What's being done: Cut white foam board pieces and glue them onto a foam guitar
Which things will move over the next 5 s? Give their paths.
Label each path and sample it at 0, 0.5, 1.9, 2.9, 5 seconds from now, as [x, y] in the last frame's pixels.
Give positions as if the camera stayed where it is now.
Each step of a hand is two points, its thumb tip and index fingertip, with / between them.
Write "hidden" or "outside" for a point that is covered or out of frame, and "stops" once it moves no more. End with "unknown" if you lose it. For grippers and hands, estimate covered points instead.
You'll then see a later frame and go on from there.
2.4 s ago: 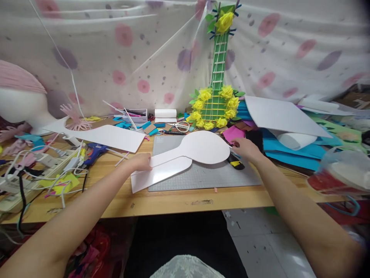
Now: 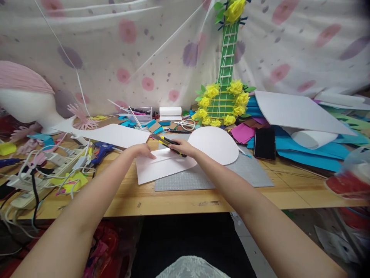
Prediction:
black and yellow utility knife: [171, 144] [171, 140] [156, 154] [156, 153] [177, 147]
left hand: [156, 159]/[151, 157] [158, 154]/[154, 148] [149, 156]/[153, 153] [151, 156]/[153, 152] unknown
right hand: [167, 145]/[168, 148] [168, 143]/[170, 146] [158, 155]/[159, 152] [160, 154]/[161, 152] [179, 149]/[178, 147]

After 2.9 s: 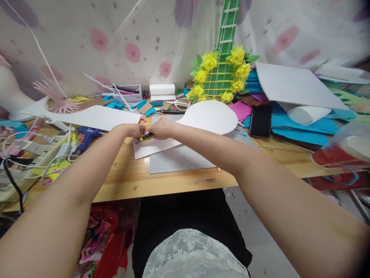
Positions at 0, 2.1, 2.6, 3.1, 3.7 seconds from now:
black and yellow utility knife: [148, 136] [172, 128] [179, 125] [187, 123] [195, 121]
right hand: [153, 137]/[154, 135] [173, 131]/[172, 129] [180, 129]/[179, 127] [183, 120]/[187, 123] [190, 118]/[196, 122]

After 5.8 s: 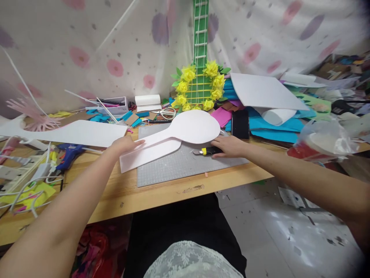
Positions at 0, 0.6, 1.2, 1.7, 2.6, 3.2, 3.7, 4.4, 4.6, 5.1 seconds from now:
black and yellow utility knife: [210, 151] [219, 151] stops
white foam board with curved notch: [150, 153] [150, 155] [116, 154] [126, 136] [145, 100] [125, 100] [131, 108] [132, 125] [132, 133] [149, 148]
left hand: [145, 141]/[135, 143] [146, 152]/[138, 141] [104, 133]/[99, 127] unknown
right hand: [212, 155]/[213, 147] [198, 145]/[192, 139] [197, 145]/[193, 140] [185, 140]/[186, 137] [154, 123]/[152, 127] [155, 133]/[159, 132] [154, 132]/[157, 131] [151, 135]/[151, 139] [153, 136]/[153, 140] [169, 139]/[167, 141]

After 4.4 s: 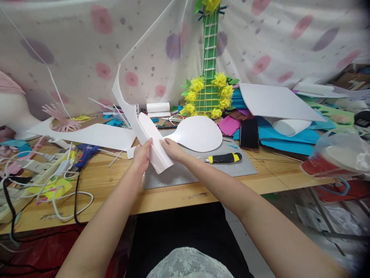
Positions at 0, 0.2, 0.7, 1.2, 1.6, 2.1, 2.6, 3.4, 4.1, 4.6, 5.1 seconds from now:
black and yellow utility knife: [223, 158] [223, 158] [223, 158] [223, 158] [223, 158] [223, 158] [223, 158] [223, 158] [223, 158] [213, 150] [155, 142]
white guitar-shaped foam cutout: [192, 134] [192, 134] [192, 134] [194, 132] [178, 114] [162, 98] [169, 107] [162, 94] [171, 91] stops
white foam board with curved notch: [143, 130] [143, 137] [157, 152] [135, 146] [116, 141] [145, 144] [152, 148] stops
left hand: [154, 139]/[152, 137] [149, 140]/[148, 138] [143, 149]/[144, 148] unknown
right hand: [160, 140]/[160, 143] [162, 140]/[161, 144] [176, 144]/[175, 146] [173, 146]/[167, 131] [160, 96]/[170, 88] [160, 81]/[178, 75] [194, 124]/[201, 115] [175, 116]/[175, 114] [206, 150]/[206, 147] [217, 150]/[213, 149] [158, 145]/[154, 139]

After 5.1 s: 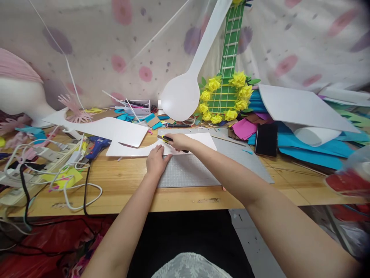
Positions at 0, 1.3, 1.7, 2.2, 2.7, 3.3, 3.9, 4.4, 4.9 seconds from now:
black and yellow utility knife: [170, 140] [173, 141] [178, 139] [186, 138] [192, 138] [197, 141] [183, 143] [184, 142] [184, 139]
left hand: [170, 154]/[165, 147] [170, 154]/[166, 148] [170, 154]/[166, 148] [170, 154]/[165, 147] [170, 154]/[165, 147] [171, 153]/[169, 148] [165, 147]/[161, 137] stops
right hand: [168, 143]/[164, 136] [174, 147]/[170, 145] [181, 143]/[172, 141] [188, 140]/[178, 138] [195, 140]/[186, 138] [199, 141]/[189, 137] [185, 144]/[177, 139] [185, 143]/[177, 138] [184, 140]/[176, 138]

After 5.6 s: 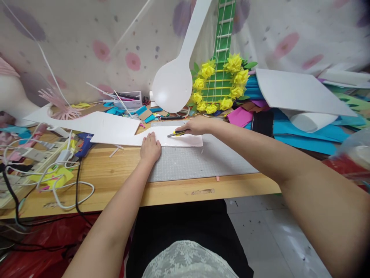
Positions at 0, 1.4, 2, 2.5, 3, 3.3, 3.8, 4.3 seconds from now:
black and yellow utility knife: [182, 132] [226, 135] [217, 130] [222, 134] stops
left hand: [157, 141]/[154, 132] [160, 140]/[157, 133] [169, 147]/[164, 137] [165, 146]/[167, 142] [166, 146]/[169, 143] [166, 146]/[169, 143] [168, 148]/[171, 146] [165, 143]/[149, 135]
right hand: [186, 133]/[177, 130] [229, 136]/[222, 130] [216, 133]/[218, 125] [175, 128]/[182, 127] [173, 130]/[181, 130] [173, 128]/[182, 130] [173, 127]/[181, 131] [158, 128]/[167, 128]

